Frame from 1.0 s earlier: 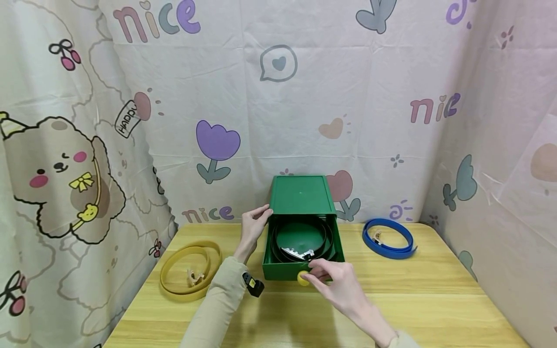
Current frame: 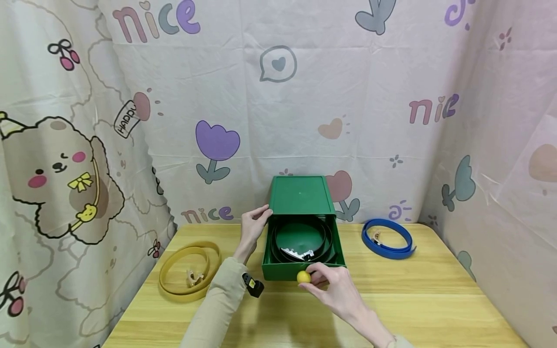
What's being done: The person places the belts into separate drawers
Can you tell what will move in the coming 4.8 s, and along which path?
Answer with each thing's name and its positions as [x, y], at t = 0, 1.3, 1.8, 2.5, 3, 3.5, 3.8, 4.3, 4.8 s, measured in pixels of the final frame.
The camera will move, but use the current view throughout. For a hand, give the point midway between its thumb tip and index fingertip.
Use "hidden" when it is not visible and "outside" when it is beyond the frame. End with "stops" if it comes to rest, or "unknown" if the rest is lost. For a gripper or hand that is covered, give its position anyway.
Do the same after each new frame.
green top drawer with yellow knob: [303, 266] [304, 263] [304, 261] [303, 259] [302, 256] [302, 252] [302, 251] [302, 250] [303, 247]
right hand: [298, 285] [298, 281] [298, 278] [297, 275] [296, 272] [296, 268] [296, 267] [295, 264] [295, 261]

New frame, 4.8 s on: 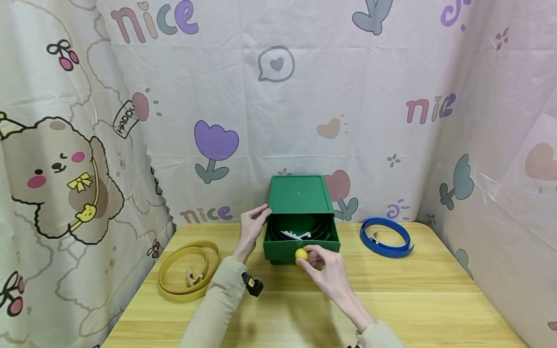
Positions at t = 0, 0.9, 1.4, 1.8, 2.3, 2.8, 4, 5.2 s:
green top drawer with yellow knob: [301, 246] [301, 242] [301, 240] [301, 239] [301, 237] [300, 235] [300, 232] [301, 229]
right hand: [294, 260] [294, 254] [293, 252] [293, 250] [293, 248] [293, 245] [293, 240] [293, 235]

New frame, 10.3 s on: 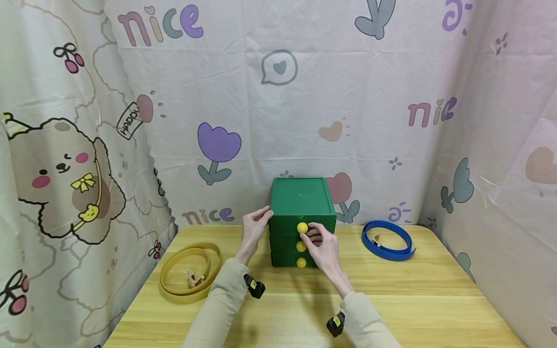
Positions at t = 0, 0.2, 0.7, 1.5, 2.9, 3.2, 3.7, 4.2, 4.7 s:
right hand: [298, 233] [299, 237] [300, 247] [295, 249] [295, 252] [296, 253] [296, 255] [296, 257] [296, 260]

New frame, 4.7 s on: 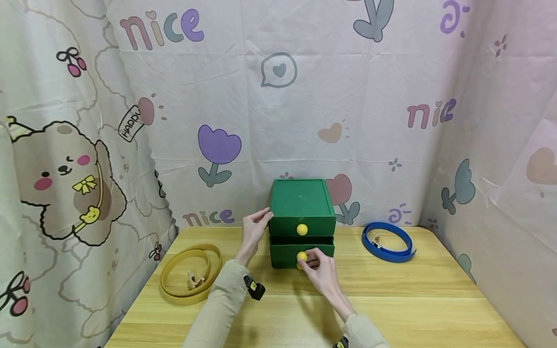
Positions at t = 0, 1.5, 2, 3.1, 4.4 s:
green middle drawer with yellow knob: [302, 251] [302, 255] [302, 256] [302, 261] [302, 267]
right hand: [295, 262] [296, 270] [296, 272] [297, 278] [297, 286]

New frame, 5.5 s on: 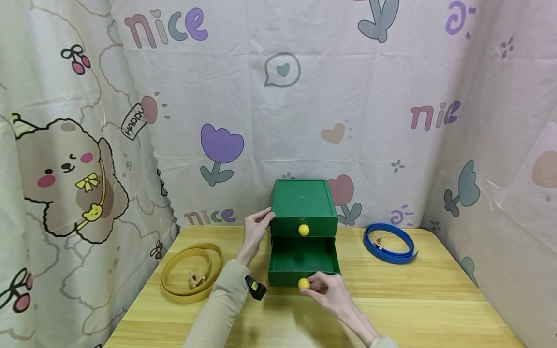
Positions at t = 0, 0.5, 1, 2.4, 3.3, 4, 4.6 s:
green middle drawer with yellow knob: [304, 273] [303, 276] [304, 278] [304, 283] stops
right hand: [299, 293] [299, 296] [298, 299] [299, 306] [305, 303] [339, 261] [366, 250]

